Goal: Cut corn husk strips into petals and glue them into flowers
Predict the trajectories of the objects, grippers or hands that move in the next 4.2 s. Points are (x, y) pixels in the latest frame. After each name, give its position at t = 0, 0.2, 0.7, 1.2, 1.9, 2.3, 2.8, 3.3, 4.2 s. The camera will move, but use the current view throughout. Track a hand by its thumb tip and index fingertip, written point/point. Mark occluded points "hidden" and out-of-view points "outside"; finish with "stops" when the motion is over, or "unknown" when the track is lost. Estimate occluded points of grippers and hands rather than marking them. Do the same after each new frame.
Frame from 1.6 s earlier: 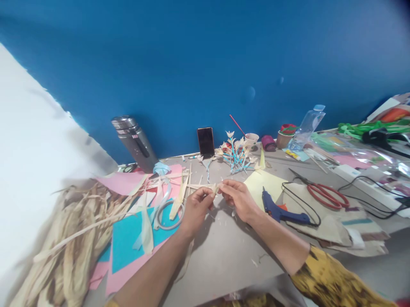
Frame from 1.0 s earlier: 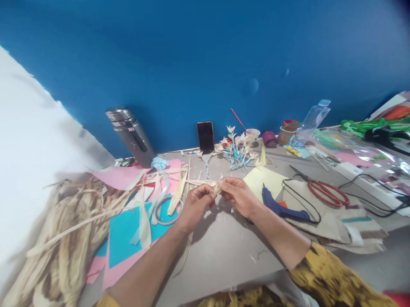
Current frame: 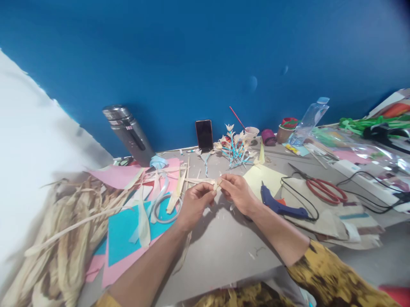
right hand: (217, 181)/(220, 189) (214, 182)/(218, 190) (221, 175)/(218, 184) (219, 178)/(219, 191) (223, 172)/(220, 183) (218, 180)/(222, 189) stops

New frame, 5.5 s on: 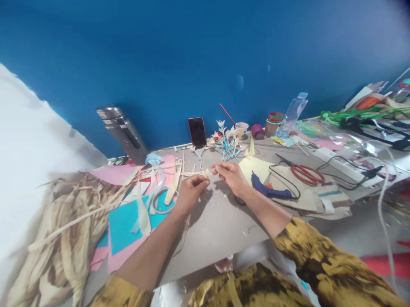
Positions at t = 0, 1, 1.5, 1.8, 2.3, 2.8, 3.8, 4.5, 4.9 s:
small corn husk flower on a stem: (208, 174) (213, 181) (212, 181) (216, 185) (199, 177) (214, 168) (217, 168) (220, 169) (217, 191)
corn husk petal: hidden hidden (225, 194) (228, 187) (229, 187) (241, 206) (238, 206) (237, 209) (238, 202)
left hand: (210, 182)/(207, 186) (212, 190)/(212, 192) (212, 189)/(211, 191) (214, 194)/(214, 195) (200, 183)/(201, 185) (213, 170)/(214, 172) (214, 173)/(216, 173) (217, 172)/(217, 172) (223, 186)/(219, 185)
right hand: (216, 166)/(215, 172) (233, 190)/(233, 193) (226, 193)/(228, 198) (228, 184)/(232, 191) (228, 187)/(231, 193) (243, 205)/(244, 210) (239, 206)/(241, 211) (239, 208)/(240, 213) (239, 201)/(240, 208)

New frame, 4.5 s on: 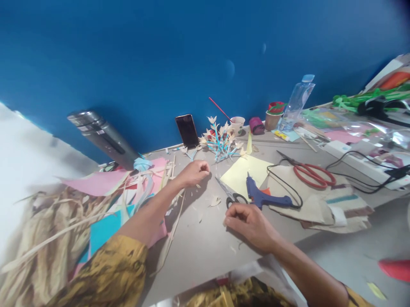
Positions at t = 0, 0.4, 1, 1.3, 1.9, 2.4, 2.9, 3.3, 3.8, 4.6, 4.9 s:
small corn husk flower on a stem: (209, 173) (202, 201) (206, 208) (207, 209) (207, 211) (211, 205) (211, 201) (211, 199) stops
corn husk petal: (225, 222) (225, 215) (213, 207) (210, 210) (213, 206) (215, 201) (214, 200) (215, 199) (215, 198) stops
left hand: (207, 176)/(207, 176) (209, 195)/(206, 193) (206, 206)/(206, 207) (208, 207)/(207, 203) (212, 205)/(211, 209) (213, 210)/(210, 213) (211, 205)/(208, 207) (212, 206)/(210, 207) (213, 207)/(210, 207) (210, 202)/(210, 207) (210, 203)/(211, 206)
right hand: (226, 222)/(229, 227) (225, 214)/(229, 221) (213, 206)/(218, 211) (211, 208)/(213, 210) (214, 204)/(214, 209) (217, 197)/(218, 200) (213, 199)/(218, 204) (214, 197)/(219, 201) (214, 196)/(218, 202) stops

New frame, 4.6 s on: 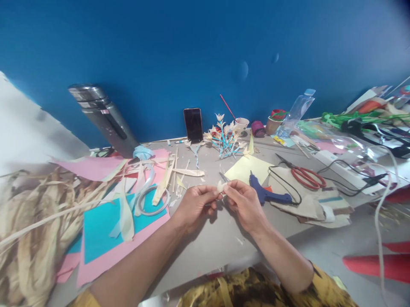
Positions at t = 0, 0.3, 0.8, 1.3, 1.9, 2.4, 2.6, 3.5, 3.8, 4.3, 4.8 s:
blue hot glue gun: (261, 192) (261, 192) (261, 192) (261, 192) (261, 192) (261, 192) (260, 190) (264, 180) (261, 197) (274, 194) (302, 180)
pale yellow paper sheet: (247, 171) (247, 171) (247, 171) (247, 171) (247, 171) (247, 171) (247, 171) (241, 160) (239, 180) (244, 181) (243, 178)
small corn husk flower on a stem: (220, 188) (221, 188) (220, 188) (222, 189) (220, 187) (215, 183) (214, 184) (207, 180) (210, 175) (231, 165) (234, 162)
left hand: (221, 193)/(220, 199) (222, 193)/(221, 197) (222, 193)/(218, 199) (223, 194)/(218, 197) (221, 192)/(216, 195) (217, 188)/(212, 193) (216, 190)/(211, 192) (211, 186)/(207, 187) (213, 181)/(207, 181) (243, 171)/(235, 168) (236, 169)/(232, 166)
right hand: (223, 186)/(226, 191) (223, 185)/(227, 191) (224, 186)/(225, 193) (222, 188)/(225, 196) (227, 188)/(229, 192) (239, 203)/(233, 206) (266, 198)/(257, 191) (272, 189)/(265, 178) (272, 202)/(261, 193) (282, 198)/(272, 187) (306, 190)/(286, 185)

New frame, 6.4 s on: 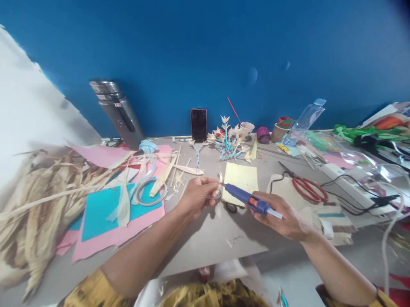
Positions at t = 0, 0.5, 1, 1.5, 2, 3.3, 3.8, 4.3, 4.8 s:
small corn husk flower on a stem: (220, 180) (220, 180) (220, 179) (212, 168) (196, 171) (212, 189) (211, 188) (213, 191) (213, 192)
left hand: (221, 187)/(219, 186) (221, 187)/(219, 186) (220, 187)/(219, 186) (215, 177)/(209, 175) (199, 179)/(195, 178) (213, 196)/(210, 197) (212, 195)/(208, 194) (213, 197)/(210, 198) (212, 200)/(210, 198)
right hand: (253, 213)/(251, 213) (252, 213)/(251, 212) (252, 213)/(254, 214) (261, 208)/(259, 198) (246, 208)/(245, 210) (221, 190)/(219, 198) (221, 191)/(224, 199) (219, 192)/(223, 201) (219, 194)/(223, 202)

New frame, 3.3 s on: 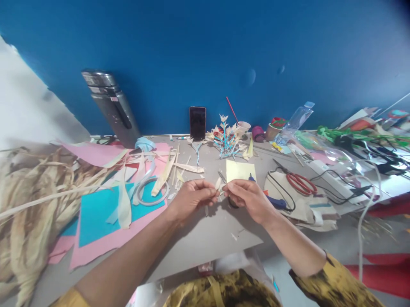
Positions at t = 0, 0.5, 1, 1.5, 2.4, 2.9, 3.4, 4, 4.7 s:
small corn husk flower on a stem: (218, 185) (217, 184) (219, 187) (219, 189) (218, 186) (212, 179) (201, 169) (210, 177) (201, 173)
corn husk petal: (224, 188) (223, 188) (223, 186) (223, 189) (221, 185) (215, 179) (203, 167) (213, 175) (203, 171)
left hand: (220, 192)/(217, 193) (218, 191)/(213, 190) (219, 193)/(216, 195) (218, 196)/(216, 194) (219, 193)/(214, 195) (211, 186)/(207, 188) (204, 177)/(198, 176) (208, 182)/(205, 184) (203, 178)/(199, 179)
right hand: (227, 186)/(224, 194) (227, 187)/(229, 194) (224, 188)/(228, 196) (224, 190)/(228, 198) (229, 191)/(228, 198) (240, 203)/(240, 211) (233, 207)/(229, 213) (227, 177)/(225, 177) (223, 190)/(219, 191)

